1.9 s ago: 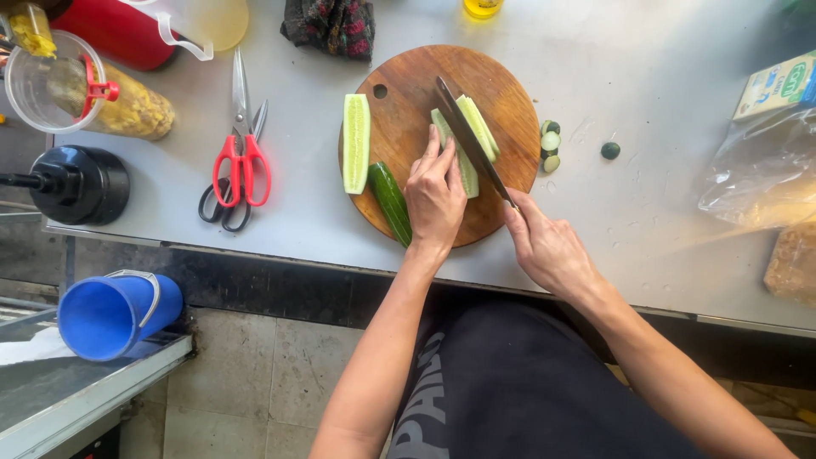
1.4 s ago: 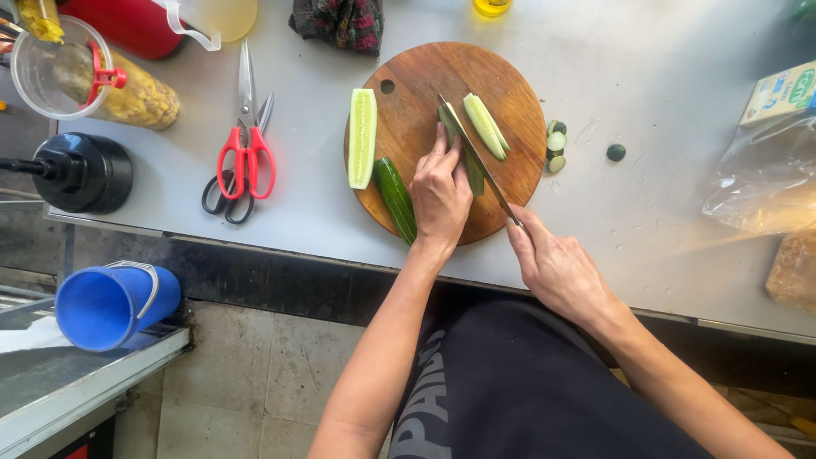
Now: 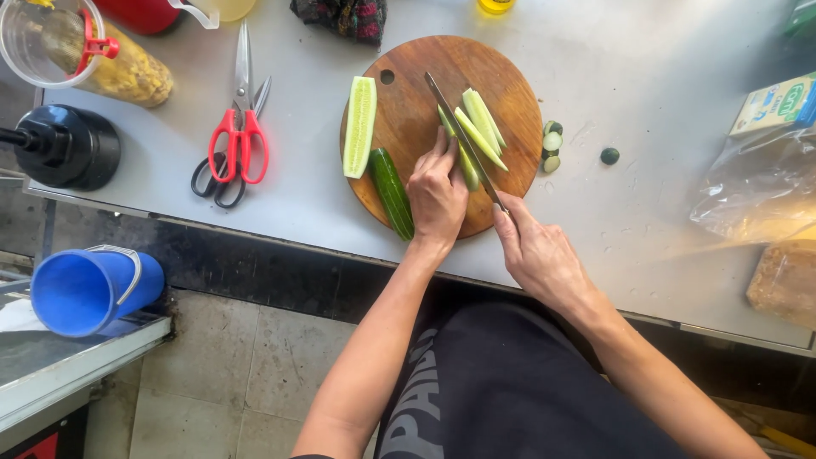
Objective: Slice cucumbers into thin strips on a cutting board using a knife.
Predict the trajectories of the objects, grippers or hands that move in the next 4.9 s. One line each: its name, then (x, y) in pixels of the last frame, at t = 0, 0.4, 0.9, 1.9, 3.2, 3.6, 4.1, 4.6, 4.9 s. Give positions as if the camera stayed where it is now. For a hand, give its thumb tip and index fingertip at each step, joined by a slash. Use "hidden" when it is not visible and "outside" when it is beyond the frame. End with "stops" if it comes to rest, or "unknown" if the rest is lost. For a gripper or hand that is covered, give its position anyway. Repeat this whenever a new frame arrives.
left hand: (457, 158)/(460, 135) (458, 161)/(463, 140) (466, 170)/(463, 139) (470, 188)/(470, 148) (462, 171)/(458, 138) (463, 174)/(461, 139) (460, 169)/(459, 137) (460, 171)/(461, 150) (454, 170)/(459, 154)

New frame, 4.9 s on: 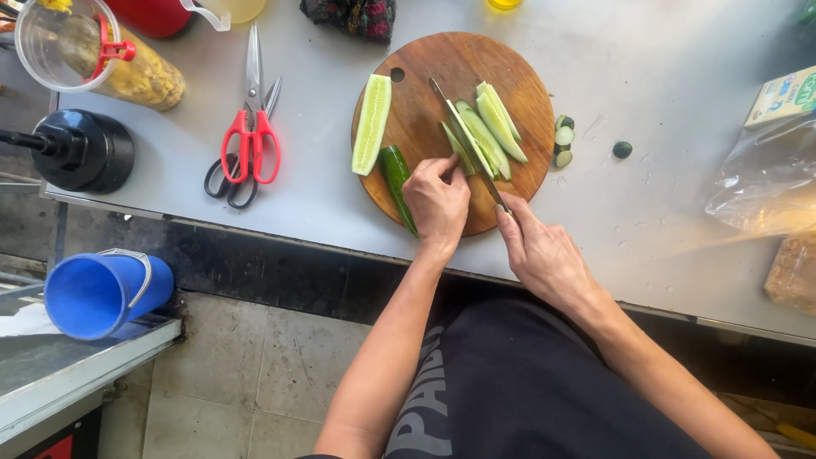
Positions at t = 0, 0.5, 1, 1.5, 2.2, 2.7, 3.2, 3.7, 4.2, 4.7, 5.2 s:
kitchen knife: (469, 145) (464, 150) (473, 147) (485, 149) (474, 147) (469, 140) (467, 147) (477, 146) (477, 162) (478, 147) (470, 146)
partly sliced cucumber piece: (458, 148) (461, 149) (502, 135) stops
dark-skinned cucumber half: (398, 187) (398, 187) (398, 170) (451, 173) (469, 164) (468, 166) (463, 162) (464, 161) stops
left hand: (454, 169)/(459, 153) (456, 168)/(458, 153) (448, 174)/(444, 155) (451, 188)/(431, 160) (464, 166)/(463, 138) (460, 172)/(461, 143) (456, 173)/(458, 139) (457, 170)/(458, 143) stops

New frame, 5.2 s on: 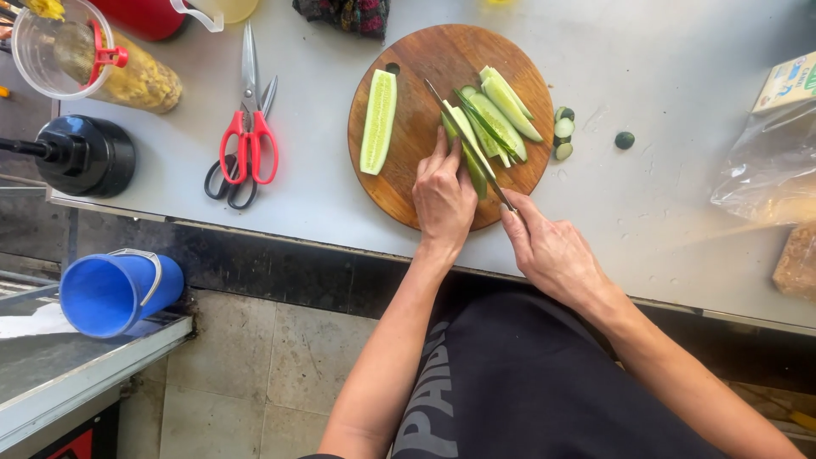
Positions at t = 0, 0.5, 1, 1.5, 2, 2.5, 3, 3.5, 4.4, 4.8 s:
kitchen knife: (468, 143) (465, 143) (465, 142) (462, 136) (465, 136) (478, 158) (470, 142) (462, 146) stops
dark-skinned cucumber half: (467, 156) (464, 162) (465, 154) (471, 160) (464, 149) (467, 150) (459, 148) (459, 151) (449, 147) (453, 145)
left hand: (462, 165)/(460, 136) (455, 167)/(452, 138) (458, 160)/(456, 132) (469, 175)/(463, 140) (459, 162)/(456, 133) (462, 163)/(459, 132) (455, 166)/(450, 131) (451, 165)/(450, 132) (449, 169)/(441, 136) (454, 166)/(448, 134)
right hand: (506, 212)/(498, 192) (502, 209)/(494, 192) (504, 209)/(496, 191) (499, 203)/(490, 186) (504, 207)/(495, 189) (515, 227)/(507, 210) (508, 211)/(500, 196) (502, 214)/(493, 199) (495, 213)/(488, 197) (495, 215)/(490, 196)

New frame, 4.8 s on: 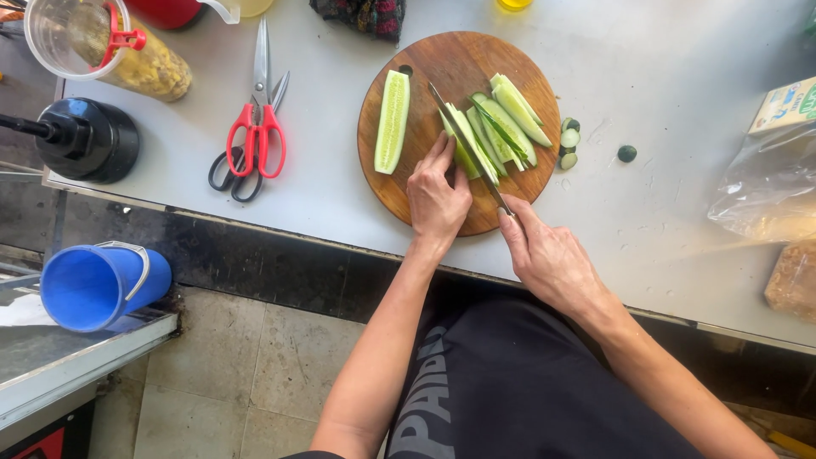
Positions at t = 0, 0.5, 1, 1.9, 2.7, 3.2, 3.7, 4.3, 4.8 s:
kitchen knife: (471, 149) (460, 136) (465, 144) (470, 148) (465, 148) (467, 164) (454, 144) (450, 141) (455, 154)
dark-skinned cucumber half: (460, 148) (462, 151) (454, 147) (448, 148) (487, 147) stops
pale cucumber half: (391, 121) (391, 121) (391, 121) (391, 121) (452, 160) stops
right hand: (503, 218)/(497, 200) (494, 207)/(483, 191) (498, 215)/(489, 200) (502, 216)/(490, 201) (497, 217)/(492, 197) (502, 230)/(491, 211) (492, 213)/(485, 195) (487, 207)/(477, 191) (493, 222)/(485, 203)

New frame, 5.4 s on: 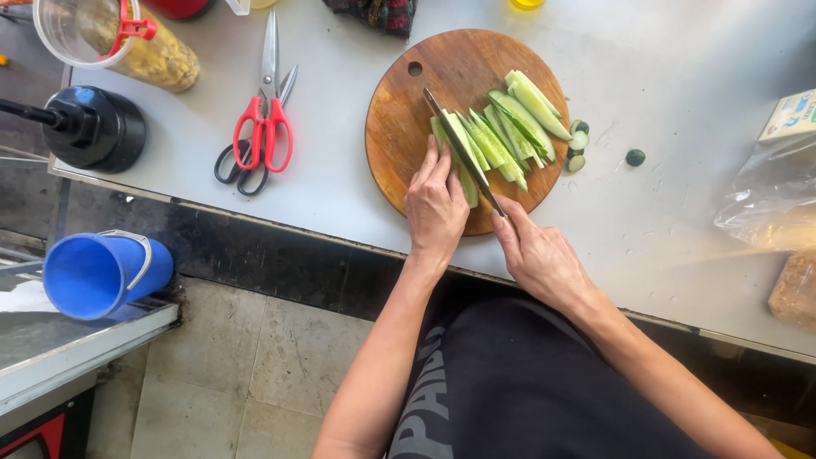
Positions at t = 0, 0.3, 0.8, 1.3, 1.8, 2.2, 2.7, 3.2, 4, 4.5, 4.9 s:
kitchen knife: (464, 153) (462, 150) (462, 151) (461, 153) (463, 154) (473, 173) (463, 153) (453, 152) (462, 159) (454, 149) (450, 145)
left hand: (453, 175)/(448, 144) (443, 183)/(433, 153) (454, 171)/(450, 141) (451, 175)/(447, 142) (453, 174)/(451, 145) (454, 175)/(452, 144) (441, 167)/(439, 142) (444, 166)/(443, 139) (449, 173)/(443, 140) (452, 173)/(444, 142) (453, 179)/(449, 144)
right hand: (500, 221)/(492, 203) (497, 216)/(489, 202) (496, 222)/(488, 203) (497, 223)/(487, 207) (498, 223)/(491, 206) (505, 239)/(496, 220) (497, 221)/(490, 202) (491, 221)/(484, 204) (498, 225)/(490, 210) (491, 215)/(483, 201) (484, 213)/(476, 196)

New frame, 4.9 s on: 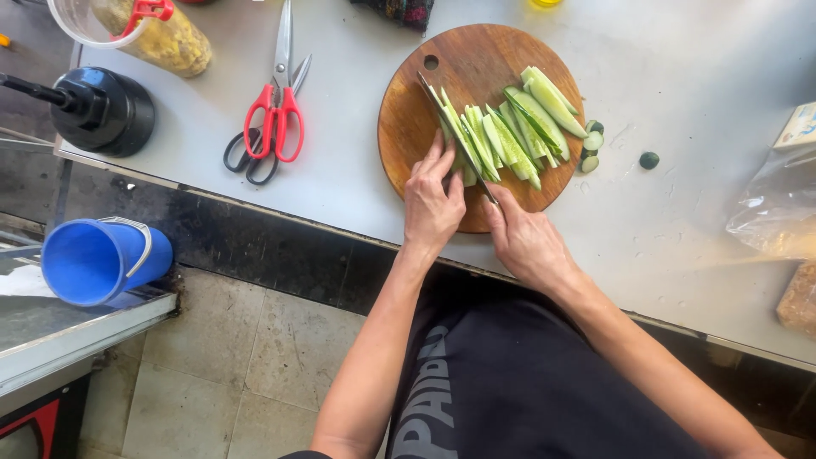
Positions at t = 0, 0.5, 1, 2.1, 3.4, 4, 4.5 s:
kitchen knife: (456, 138) (466, 148) (457, 141) (454, 139) (463, 142) (458, 151) (486, 129)
pale cucumber half: (459, 150) (443, 148) (455, 148) (447, 139) (449, 145) (449, 144) (450, 127)
left hand: (457, 173)/(455, 137) (442, 173)/(434, 137) (451, 170)/(449, 137) (449, 159)/(446, 134) (448, 156)/(441, 136) (446, 158)/(441, 138) (453, 158)/(448, 141)
right hand: (489, 207)/(480, 190) (499, 215)/(492, 199) (495, 210)/(489, 196) (488, 208)/(482, 194) (494, 214)/(488, 198) (488, 218)/(479, 204) (512, 209)/(506, 180)

